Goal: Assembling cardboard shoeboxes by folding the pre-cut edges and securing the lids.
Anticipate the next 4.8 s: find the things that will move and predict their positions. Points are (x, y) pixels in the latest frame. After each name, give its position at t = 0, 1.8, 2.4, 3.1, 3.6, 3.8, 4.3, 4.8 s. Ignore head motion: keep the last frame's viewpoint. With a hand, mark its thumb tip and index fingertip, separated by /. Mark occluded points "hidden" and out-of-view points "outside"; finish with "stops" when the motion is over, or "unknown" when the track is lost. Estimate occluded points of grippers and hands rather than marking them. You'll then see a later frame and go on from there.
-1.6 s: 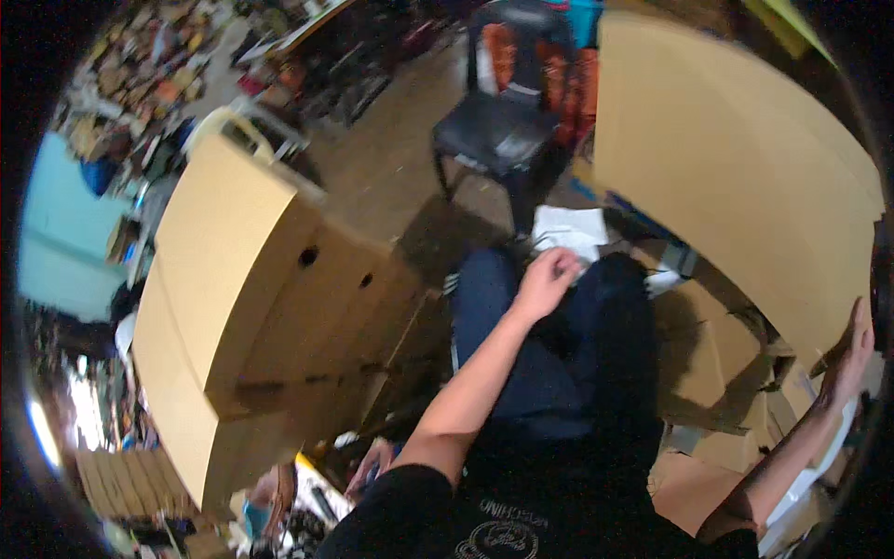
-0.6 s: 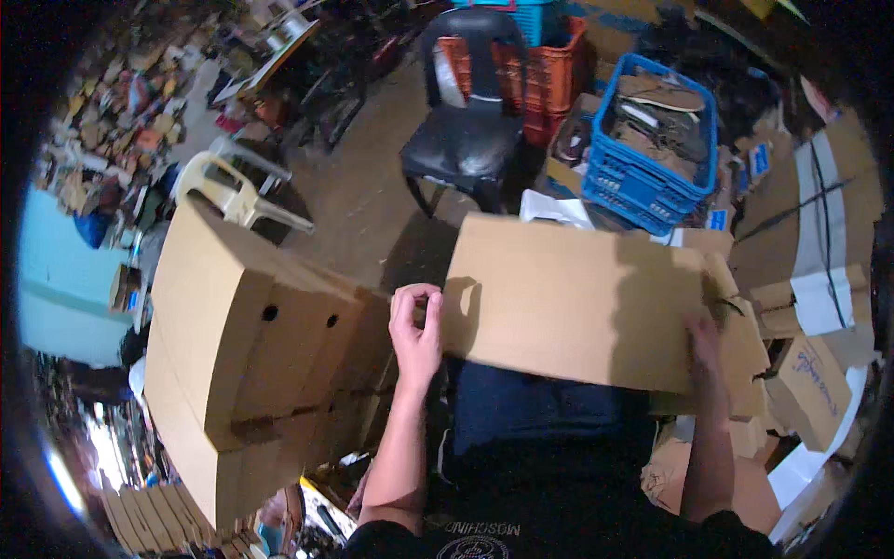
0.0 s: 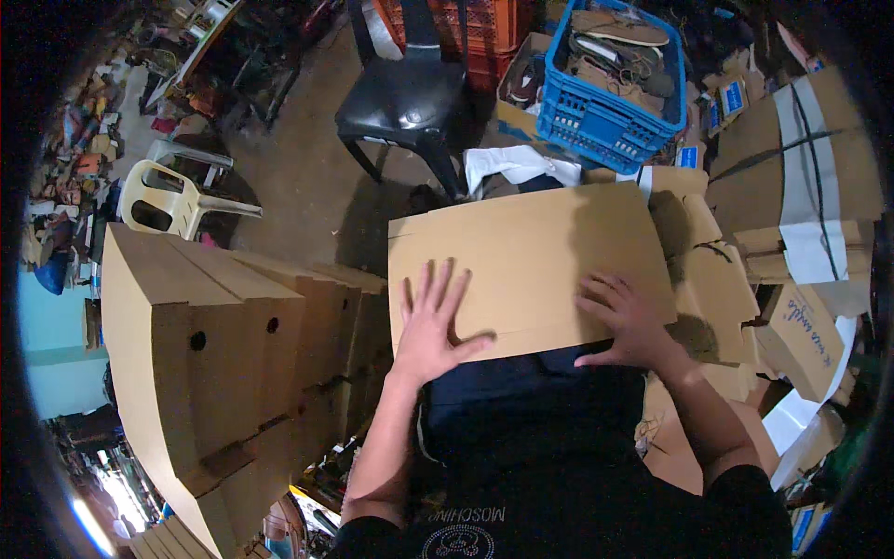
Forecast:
brown cardboard shoebox lid: (528, 270) (536, 257) (533, 265) (538, 265) (528, 288) (528, 309) (521, 303) (503, 295)
left hand: (493, 339)/(466, 269) (483, 276)/(471, 264) (438, 289)/(427, 257) (443, 310)/(459, 289) (418, 270)/(415, 259) (377, 326)/(427, 291) (400, 307)/(430, 298) (432, 355)/(426, 314)
right hand: (582, 346)/(582, 293) (553, 345)/(559, 320) (589, 340)/(581, 315) (621, 305)/(611, 258) (626, 254)/(619, 247) (624, 259)/(605, 253) (624, 264)/(593, 267) (617, 372)/(563, 325)

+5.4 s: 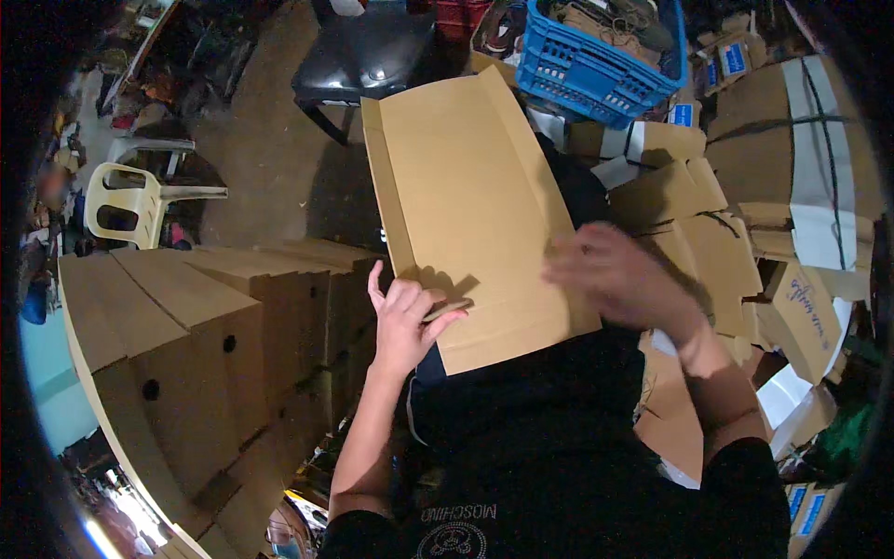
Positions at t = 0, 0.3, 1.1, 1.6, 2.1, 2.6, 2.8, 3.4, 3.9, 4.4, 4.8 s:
brown cardboard shoebox lid: (472, 212) (468, 210) (498, 187) (507, 184) (510, 179) (512, 169) (506, 162) (510, 167) (497, 160) (488, 160) (484, 159)
left hand: (462, 314)/(439, 295) (449, 306)/(427, 291) (466, 299)/(474, 290) (490, 342)/(480, 282) (486, 322)/(474, 268) (487, 272)/(468, 269) (488, 264)/(478, 256) (498, 281)/(489, 277) (463, 271)/(467, 261) (460, 269)/(464, 258) (457, 266)/(461, 258)
right hand: (582, 307)/(549, 283) (596, 292)/(581, 275) (571, 279)/(550, 273) (571, 287)/(553, 280) (559, 325)/(554, 278) (564, 270)/(567, 261) (560, 269)/(557, 256) (560, 280)/(551, 272) (553, 263)/(550, 248) (547, 256)/(547, 242) (549, 256)/(546, 241)

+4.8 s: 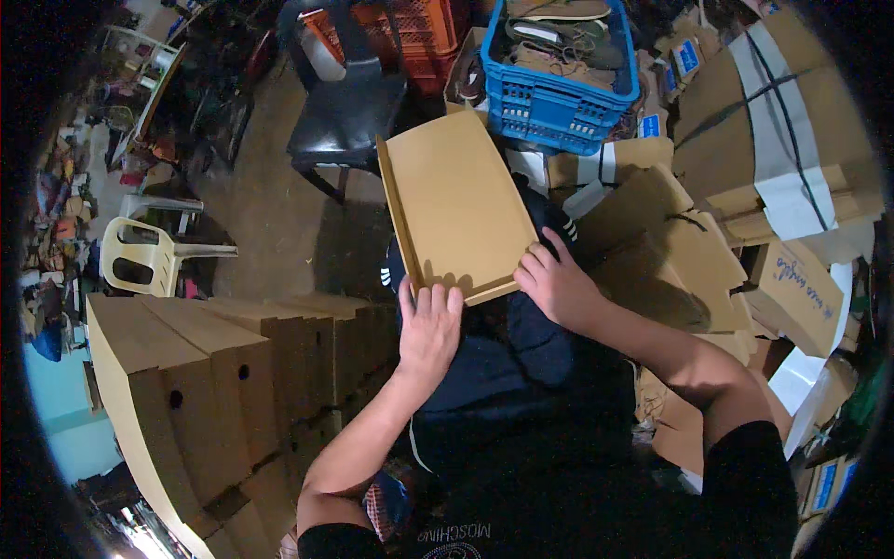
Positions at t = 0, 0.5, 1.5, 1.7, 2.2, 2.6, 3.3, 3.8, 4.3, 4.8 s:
brown cardboard shoebox lid: (455, 205) (474, 234) (490, 263) (465, 260) (474, 262) (478, 244) (476, 236) (473, 222) stops
left hand: (444, 305)/(446, 297) (499, 321)/(460, 279) (402, 282)/(398, 258) (394, 314)/(396, 288) (443, 369)/(435, 341) (456, 339)/(447, 329) (487, 393)/(465, 330) (458, 323)/(450, 317) (459, 301)/(464, 285) (485, 322)/(472, 289)
right hand: (526, 285)/(521, 272) (555, 331)/(554, 279) (515, 388)/(508, 355) (537, 352)/(540, 326) (560, 307)/(569, 293) (566, 303)/(539, 297) (555, 364)/(542, 313) (533, 305)/(534, 289) (528, 314)/(524, 297) (523, 316)/(516, 299)

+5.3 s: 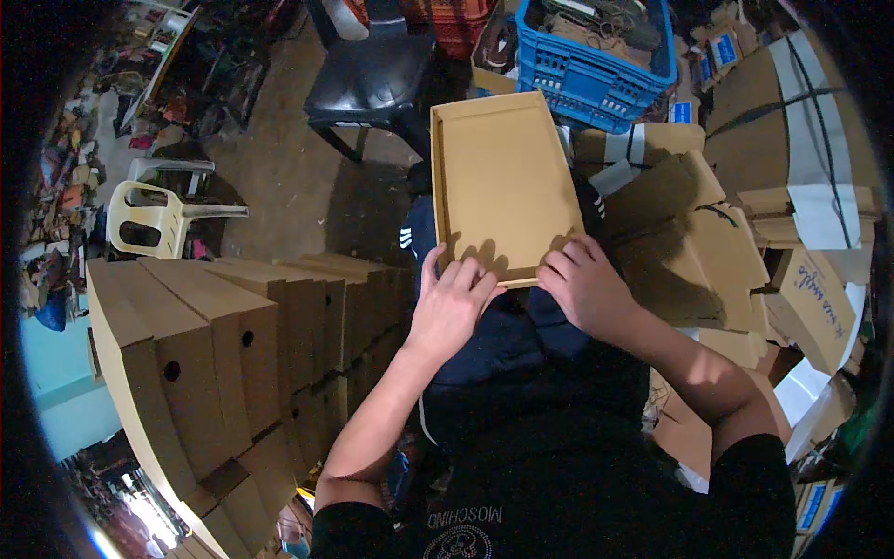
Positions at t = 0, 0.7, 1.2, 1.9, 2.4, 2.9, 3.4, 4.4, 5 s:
brown cardboard shoebox lid: (503, 186) (501, 184) (505, 179) (502, 189) (501, 178) (511, 186) (494, 192) (508, 231) (489, 186)
left hand: (498, 291)/(485, 284) (468, 285)/(473, 279) (476, 287)/(473, 263) (437, 291)/(433, 285) (534, 295)/(530, 272) (527, 290)/(521, 280) (489, 274)/(487, 261) (473, 340)/(470, 339) (499, 298)/(505, 288)
right hand: (551, 287)/(547, 277) (553, 279)/(548, 263) (558, 279)/(546, 255) (588, 282)/(575, 245) (579, 287)/(578, 274) (602, 278)/(606, 267) (604, 228)/(600, 204) (638, 114)/(633, 129) (581, 242)/(557, 228)

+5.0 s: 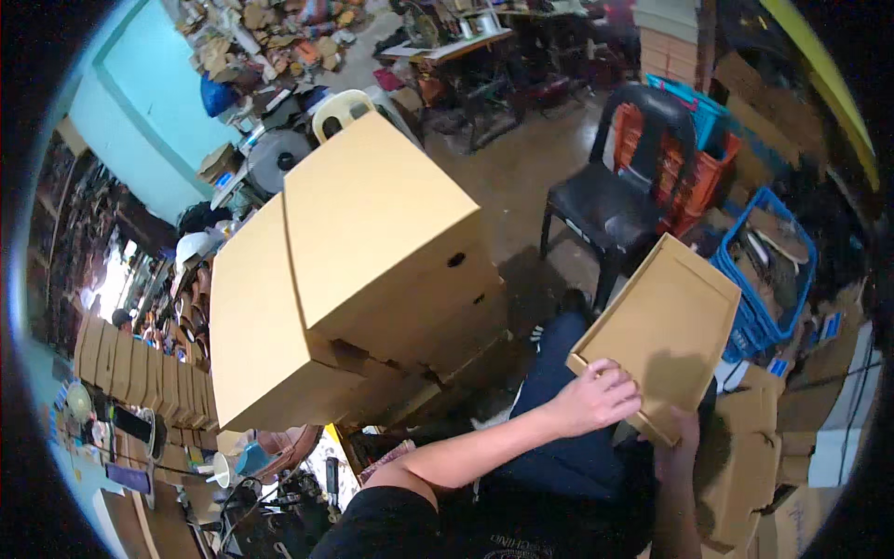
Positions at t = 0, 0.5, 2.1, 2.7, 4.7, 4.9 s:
brown cardboard shoebox lid: (664, 335) (551, 147) hidden hidden (343, 187) (343, 187)
large die-cut cardboard shoebox body: (733, 461) (733, 461) (733, 461) (722, 455) hidden (712, 373)
left hand: (625, 406)/(636, 400) (619, 397)/(623, 376) (604, 400)/(610, 388) (600, 399)/(602, 384) (625, 281)/(617, 251) (602, 330)/(608, 335)
right hand: (685, 405)/(673, 391) (705, 206)/(678, 199) (709, 483)/(731, 476) (737, 495)/(767, 479) unknown

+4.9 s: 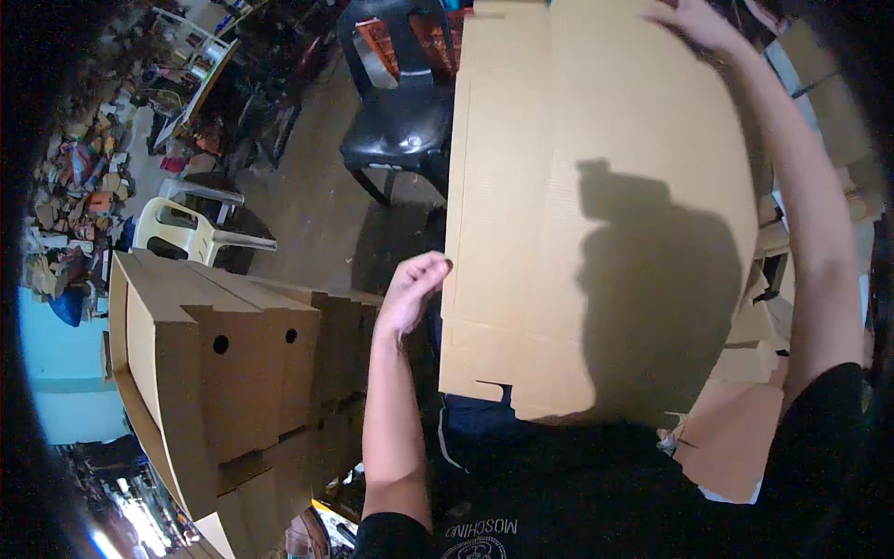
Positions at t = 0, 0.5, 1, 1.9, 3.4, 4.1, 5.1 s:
large die-cut cardboard shoebox body: (594, 217) (541, 271) (533, 277) (526, 270) (521, 274) (513, 281) (524, 255)
left hand: (442, 265)/(455, 261) (430, 319)/(431, 311) (443, 370)/(438, 335) (481, 305)/(471, 304) (481, 296)/(470, 303) (462, 288)/(456, 294) (509, 312)/(501, 303)
right hand: (641, 11)/outside (664, 260)/(642, 234) (663, 334)/(644, 307) (608, 284)/(603, 268) (591, 295)/(590, 286) (579, 301)/(581, 292) (581, 291)/(580, 256)

